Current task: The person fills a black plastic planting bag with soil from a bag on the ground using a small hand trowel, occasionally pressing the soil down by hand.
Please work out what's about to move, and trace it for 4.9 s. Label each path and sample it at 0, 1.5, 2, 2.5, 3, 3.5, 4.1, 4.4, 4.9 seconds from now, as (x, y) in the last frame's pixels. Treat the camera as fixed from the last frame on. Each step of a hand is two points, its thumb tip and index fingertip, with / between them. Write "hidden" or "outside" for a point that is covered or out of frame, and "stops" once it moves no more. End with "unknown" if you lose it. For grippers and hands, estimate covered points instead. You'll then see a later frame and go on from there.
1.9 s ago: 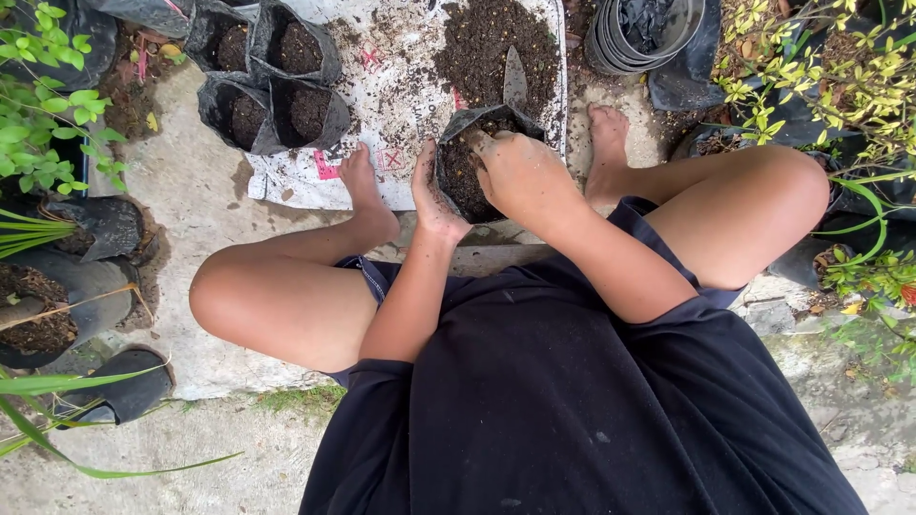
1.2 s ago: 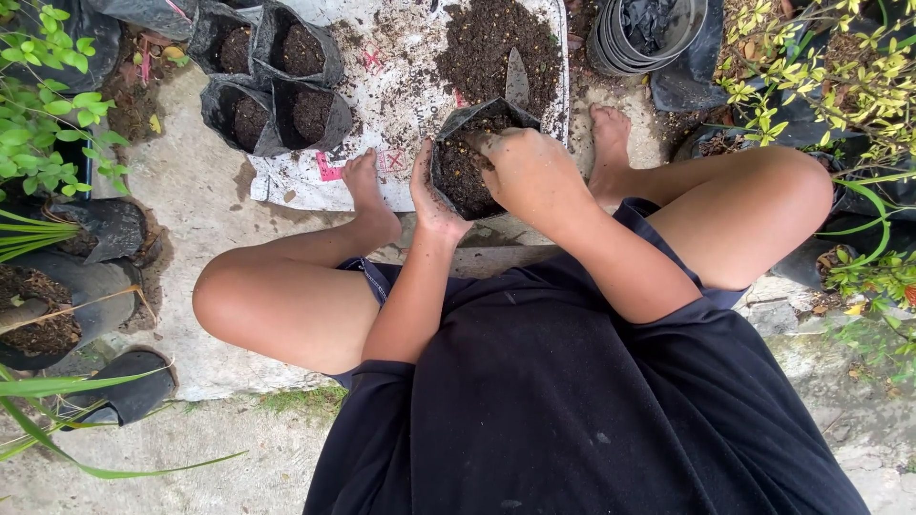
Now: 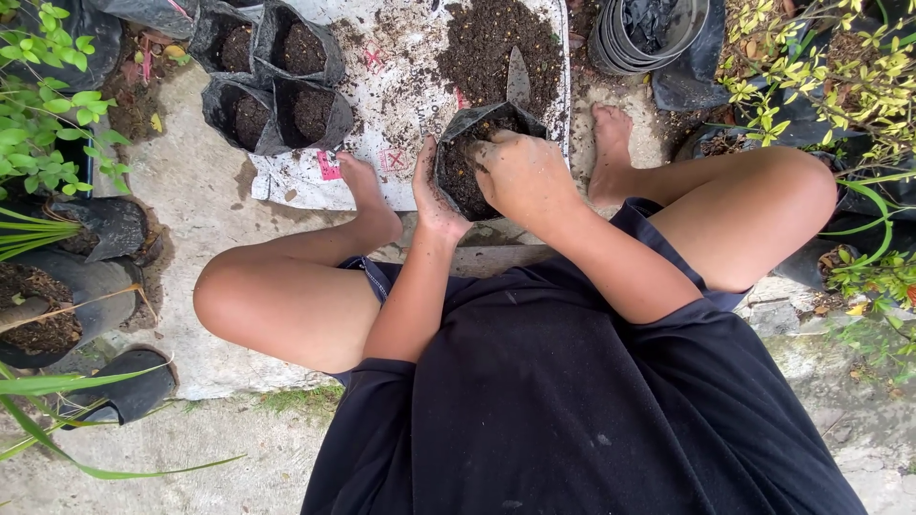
black plastic planting bag with soil: (488, 160) (485, 175) (496, 173) (486, 160) (482, 153) (476, 152) (476, 153) stops
left hand: (422, 140)/(467, 131) (432, 138)/(480, 115) (440, 141)/(483, 134) (439, 132)/(479, 126) (419, 133)/(461, 124) (412, 137)/(450, 118) (409, 135)/(452, 113) (406, 136)/(450, 104) (404, 137)/(448, 105)
right hand: (485, 169)/(483, 161) (518, 113)/(523, 92) (495, 144)/(498, 126) (482, 189)/(479, 131) (481, 183)/(493, 115) (536, 91)/(550, 58) (589, 59)/(591, 8) (550, 85)/(584, 25) (608, 41)/(608, 0)

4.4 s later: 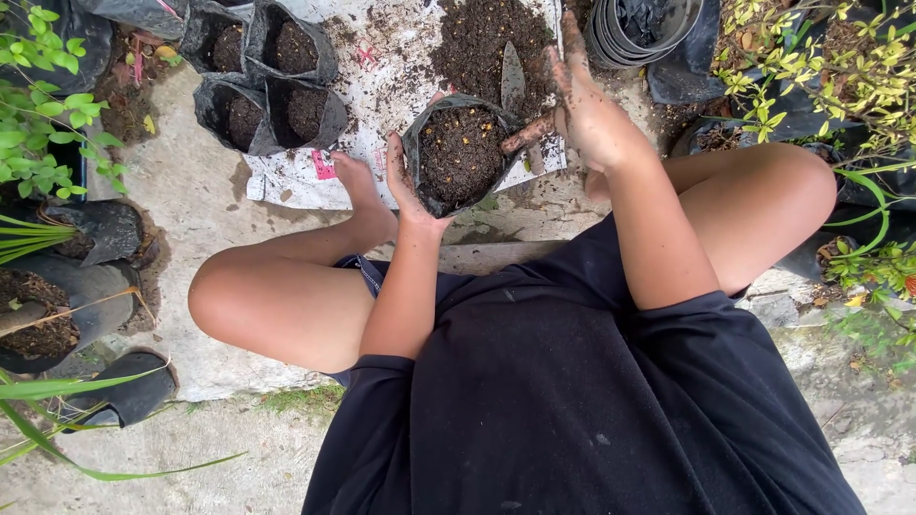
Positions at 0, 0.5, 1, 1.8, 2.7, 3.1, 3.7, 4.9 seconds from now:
black plastic planting bag with soil: (462, 153) (463, 153) (460, 155) (478, 165) (444, 154) (439, 145) (432, 144) (454, 159)
left hand: (397, 134)/(440, 100) (395, 134)/(439, 101) (396, 136)/(440, 101) (419, 136)/(462, 106) (389, 125)/(430, 111) (375, 130)/(420, 110) (350, 136)/(401, 108) (384, 126)/(437, 98)
right hand: (541, 79)/(574, 17) (598, 32)/outside (567, 48)/(582, 11) (568, 34)/(593, 2) (575, 122)/(509, 128) (612, 97)/(538, 113) (570, 125)/(518, 63) (568, 82)/(525, 118)

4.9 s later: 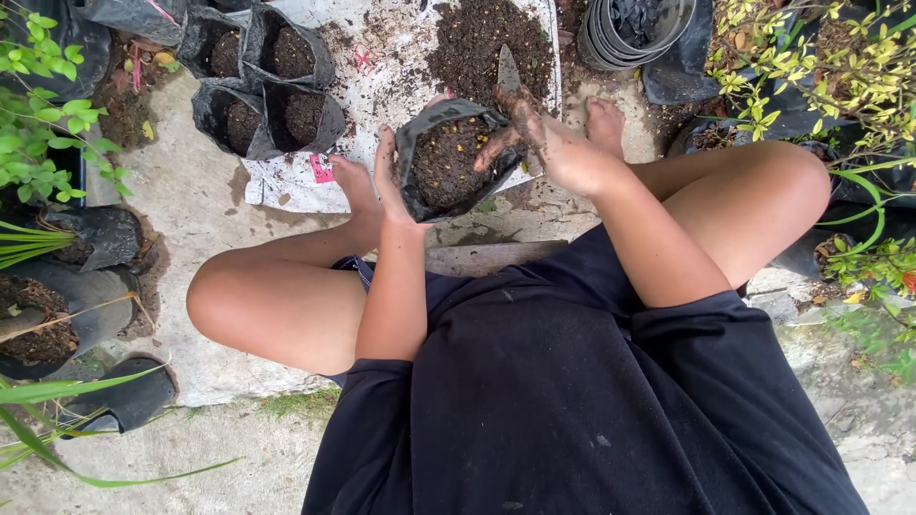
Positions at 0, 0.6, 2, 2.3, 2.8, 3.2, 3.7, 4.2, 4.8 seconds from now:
black plastic planting bag with soil: (457, 159) (473, 168) (466, 164) (458, 163) (467, 155) (466, 149) (469, 147) (475, 156) (479, 158)
left hand: (388, 126)/(441, 98) (416, 141)/(427, 128) (408, 132)/(439, 124) (402, 130)/(438, 118) (406, 130)/(441, 118) (403, 130)/(443, 114) (406, 130)/(444, 113) (411, 130)/(453, 116) (419, 133)/(460, 122)
right hand: (571, 83)/(528, 119) (554, 83)/(568, 43) (581, 79)/(571, 41) (632, 47)/(567, 82) (524, 131)/(541, 131) (518, 133)/(531, 114) (521, 125)/(509, 110) (492, 142)/(482, 122) (499, 149)/(487, 136)

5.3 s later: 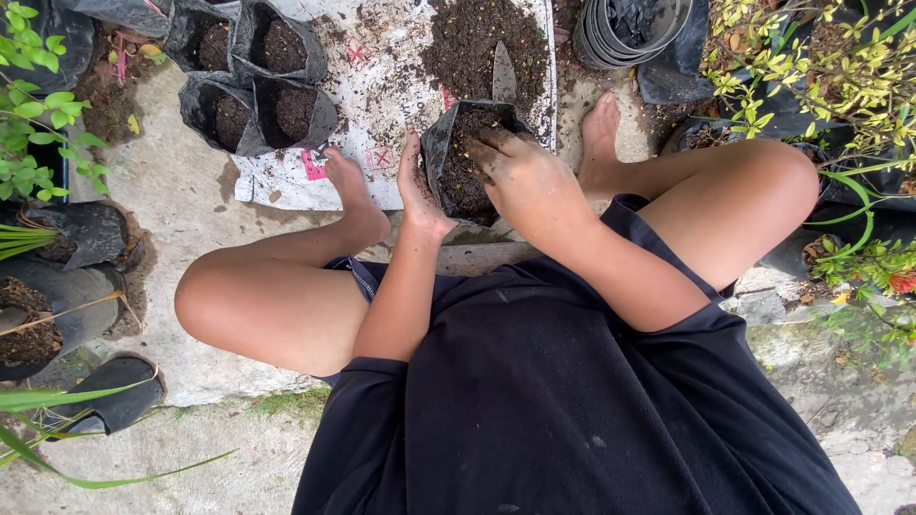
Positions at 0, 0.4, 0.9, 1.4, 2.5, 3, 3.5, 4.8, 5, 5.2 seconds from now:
right hand: (485, 167)/(478, 155) (489, 148)/(480, 126) (490, 161)/(486, 149) (500, 157)/(496, 158) (493, 145)/(485, 144) (477, 158)/(479, 150) (486, 161)/(475, 159) (482, 169)/(479, 165) (497, 159)/(494, 148) (492, 158)/(485, 155)

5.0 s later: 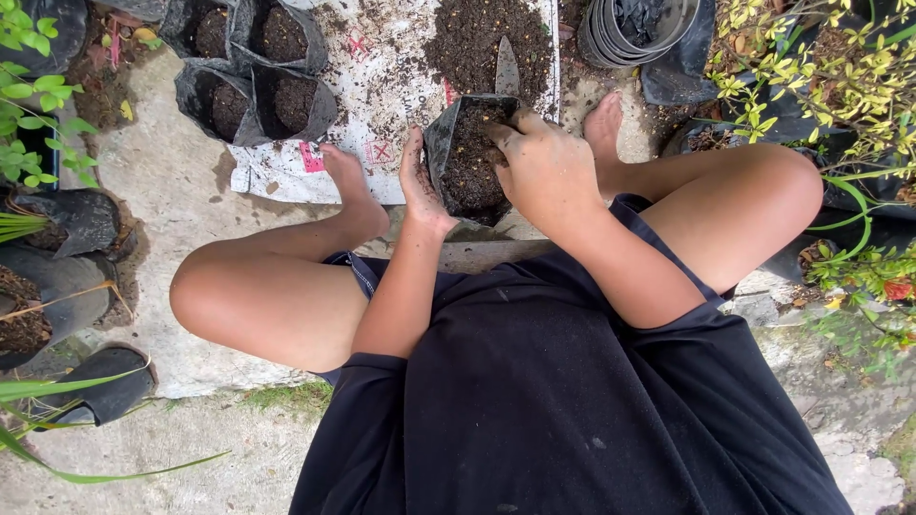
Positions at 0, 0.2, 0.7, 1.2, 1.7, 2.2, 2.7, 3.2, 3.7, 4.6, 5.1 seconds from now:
black plastic planting bag with soil: (475, 159) (483, 158) (479, 157) (479, 159) (471, 155) (469, 180) (482, 177) (480, 165) (478, 161) (479, 156) (485, 162)
left hand: (410, 126)/(456, 120) (417, 120)/(449, 120) (410, 123)/(454, 121) (412, 127)/(455, 120) (407, 133)/(446, 119) (392, 132)/(457, 101) (424, 141)/(471, 112) (419, 140)/(456, 128) (417, 142)/(449, 131) (418, 127)/(461, 113) (424, 142)/(457, 130)
right hand: (500, 155)/(497, 144) (495, 154)/(488, 151) (496, 161)/(495, 170) (490, 162)/(485, 167) (511, 143)/(502, 138) (536, 126)/(546, 120) (530, 131)/(539, 101) (499, 147)/(498, 120) (507, 144)/(514, 123) (461, 184)/(462, 176) (474, 165)/(471, 169)

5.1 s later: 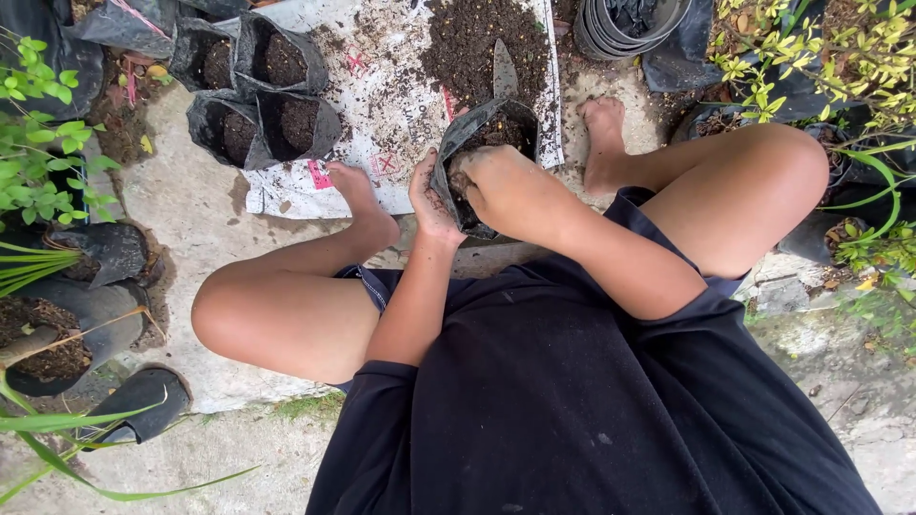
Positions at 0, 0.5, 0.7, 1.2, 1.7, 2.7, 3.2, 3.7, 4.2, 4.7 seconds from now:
left hand: (423, 150)/(456, 136) (425, 152)/(457, 136) (426, 142)/(461, 127) (425, 132)/(461, 120) (422, 137)/(462, 130) (425, 141)/(467, 131) (428, 133)/(472, 121) (427, 133)/(468, 122) (425, 138)/(463, 129) (431, 140)/(471, 137)
right hand: (469, 170)/(468, 174) (471, 158)/(469, 158) (474, 154)/(476, 154) (474, 185)/(475, 186) (478, 184)/(480, 184) (471, 181)/(470, 177) (473, 179)/(470, 171) (467, 187)/(466, 177) (468, 184)/(466, 176) (476, 184)/(474, 175)

